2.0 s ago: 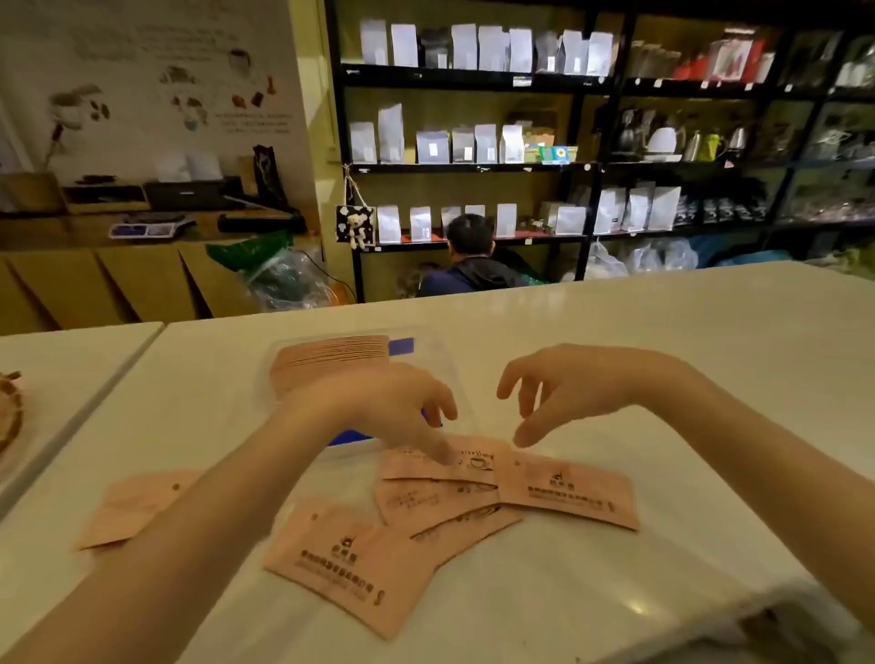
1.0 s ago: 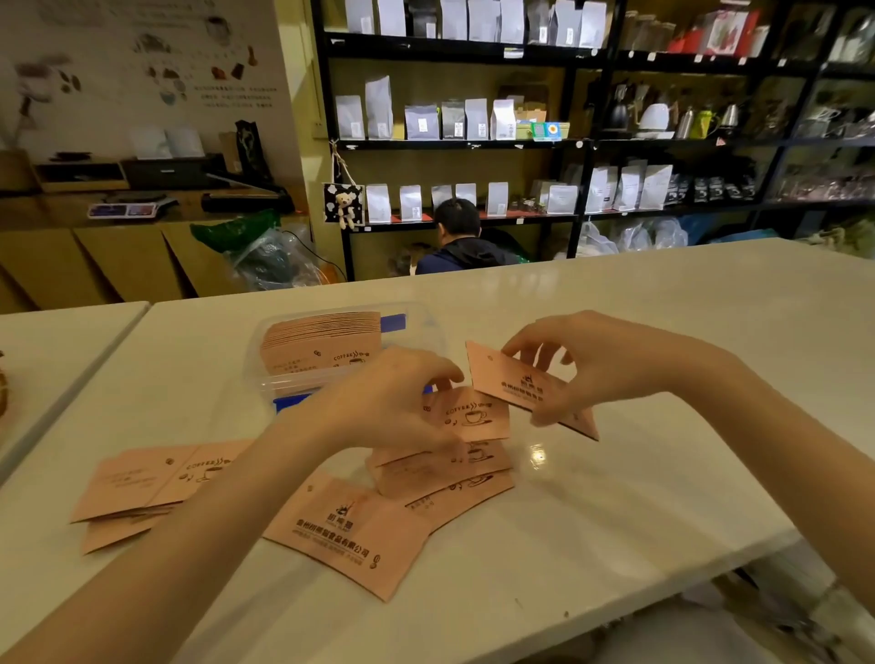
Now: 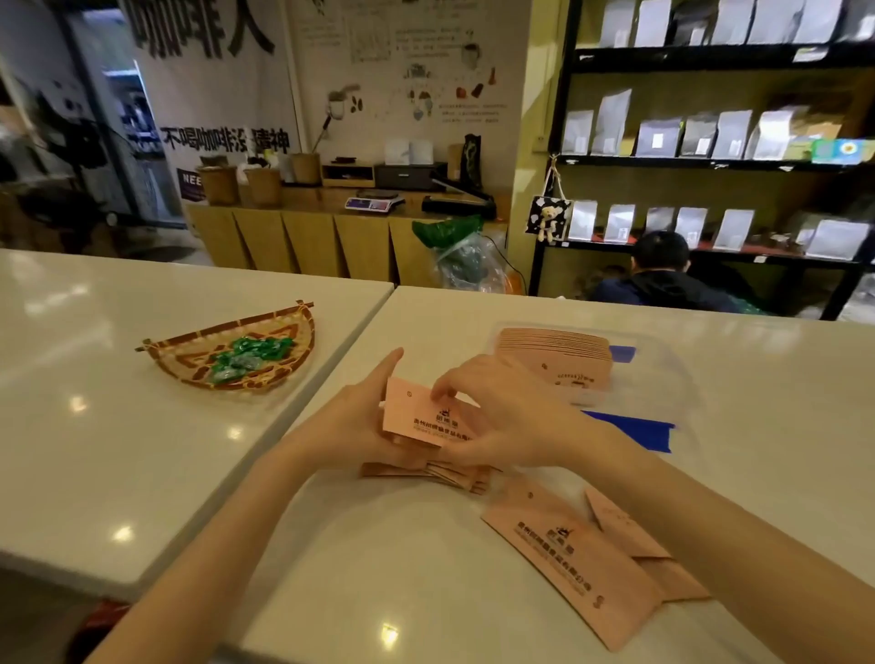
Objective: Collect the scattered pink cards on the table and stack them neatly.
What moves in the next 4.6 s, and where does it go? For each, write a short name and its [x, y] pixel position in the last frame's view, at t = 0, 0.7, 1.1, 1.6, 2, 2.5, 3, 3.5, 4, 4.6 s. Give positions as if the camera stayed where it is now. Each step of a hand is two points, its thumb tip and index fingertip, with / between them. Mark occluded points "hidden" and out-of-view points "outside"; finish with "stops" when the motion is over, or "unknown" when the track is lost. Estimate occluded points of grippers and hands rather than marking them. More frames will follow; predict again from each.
pink card with logo and text: [437, 418] [475, 445] [475, 445] [475, 445] hidden hidden hidden hidden hidden hidden
pink card with logo and text: [571, 561] [571, 561] [571, 561] [607, 559] [524, 446] hidden hidden hidden hidden hidden
pink card with coffee cup drawing: [629, 528] [629, 528] [668, 523] [697, 502] [663, 406] [444, 415] [430, 431] stops
pink card with coffee cup drawing: [670, 579] [670, 579] [670, 579] [670, 579] [670, 579] [670, 579] [670, 579] [670, 579] [654, 552] [608, 493]
left hand: [428, 463]/[410, 342] [520, 508]/[538, 424] [557, 579]/[609, 505] [612, 583]/[636, 503] [524, 497]/[530, 388] [422, 455]/[413, 349] [423, 479]/[418, 392] [567, 483]/[568, 390] [692, 621]/[654, 504] [616, 535]/[610, 451]
right hand: [429, 445]/[422, 392] [548, 461]/[530, 417] [685, 560]/[647, 485] [706, 534]/[682, 476] [660, 439]/[649, 394] [442, 435]/[441, 394] [432, 454]/[428, 414] [554, 469]/[539, 401] [703, 606]/[669, 498] [654, 534]/[636, 464]

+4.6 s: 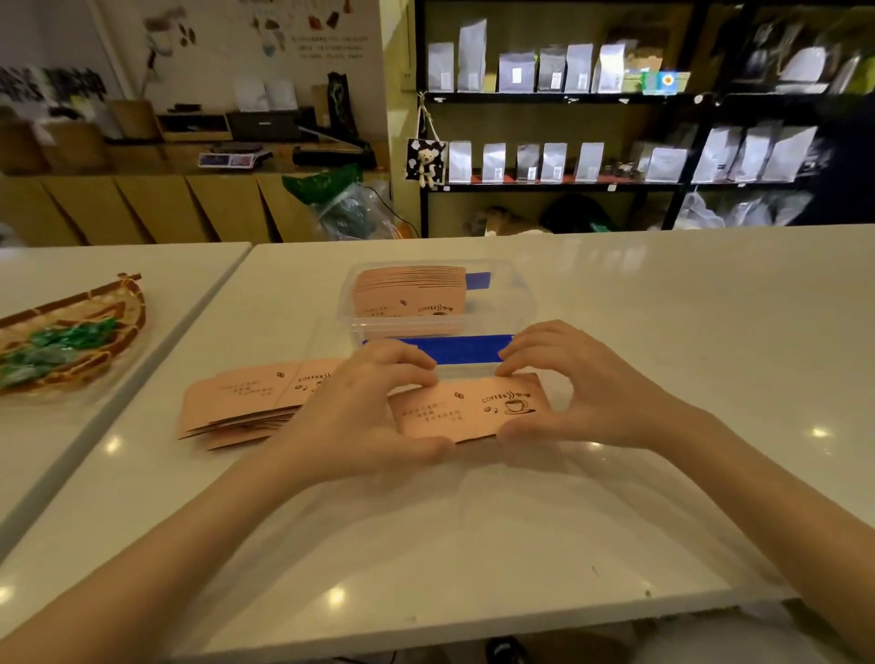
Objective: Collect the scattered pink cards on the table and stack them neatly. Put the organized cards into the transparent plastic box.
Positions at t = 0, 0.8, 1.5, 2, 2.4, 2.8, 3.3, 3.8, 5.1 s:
pink card with coffee cup drawing: [469, 408] [298, 381] [302, 393] [302, 395] hidden hidden hidden hidden hidden
stack of pink cards: [257, 409] [257, 409] [266, 400] [268, 400] [254, 404] [352, 368] [445, 386] [445, 391] [452, 381]
left hand: [461, 441]/[456, 368] [248, 403]/[277, 353] [269, 401]/[288, 366] [267, 410]/[284, 384] [255, 430]/[273, 371] [368, 410]/[374, 344] [442, 409]/[443, 347] [413, 439]/[423, 359] [452, 430]/[420, 352]
right hand: [492, 431]/[481, 375] [291, 395]/[315, 351] [298, 396]/[318, 371] [287, 399]/[309, 376] [288, 418]/[315, 379] [386, 400]/[383, 354] [465, 418]/[460, 360] [496, 442]/[471, 368] [465, 426]/[477, 343]

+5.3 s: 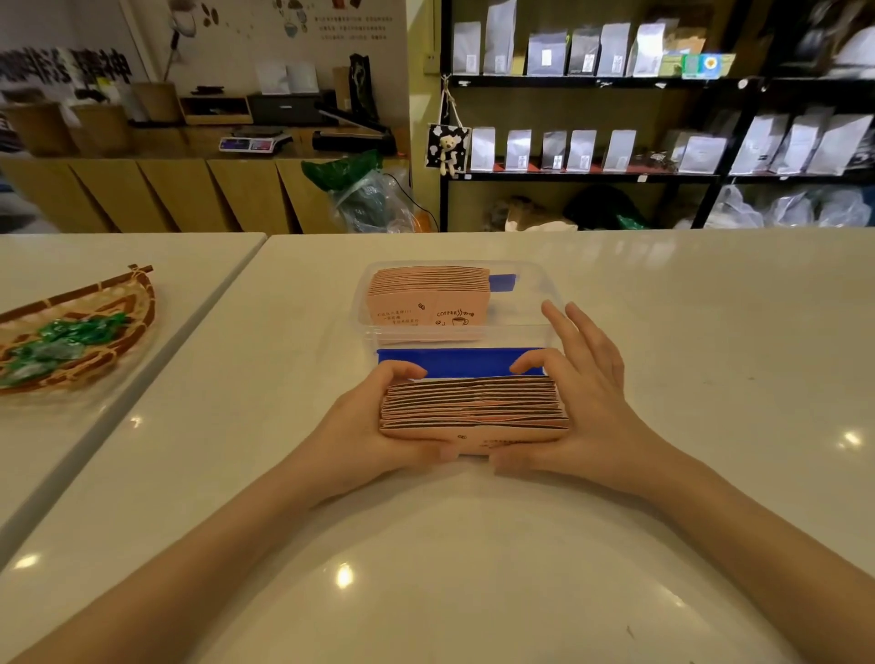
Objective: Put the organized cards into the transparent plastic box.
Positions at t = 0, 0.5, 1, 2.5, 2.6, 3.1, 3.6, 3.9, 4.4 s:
stack of pink cards: [473, 413] [470, 405] [469, 408] [432, 280] [433, 286] [431, 318] stops
left hand: [465, 460]/[437, 374] [451, 430]/[460, 376] [435, 421]/[445, 368] [388, 285]/[392, 251] [391, 288]/[391, 257] [395, 327]/[394, 300] [389, 318]/[391, 282] [389, 322]/[385, 292] [390, 322]/[379, 294]
right hand: [490, 458]/[500, 368] [520, 423]/[502, 352] [506, 419]/[498, 356] [458, 284]/[461, 255] [456, 288]/[458, 263] [456, 322]/[468, 310] [470, 316]/[477, 293] [472, 310]/[476, 289] [478, 321]/[490, 310]

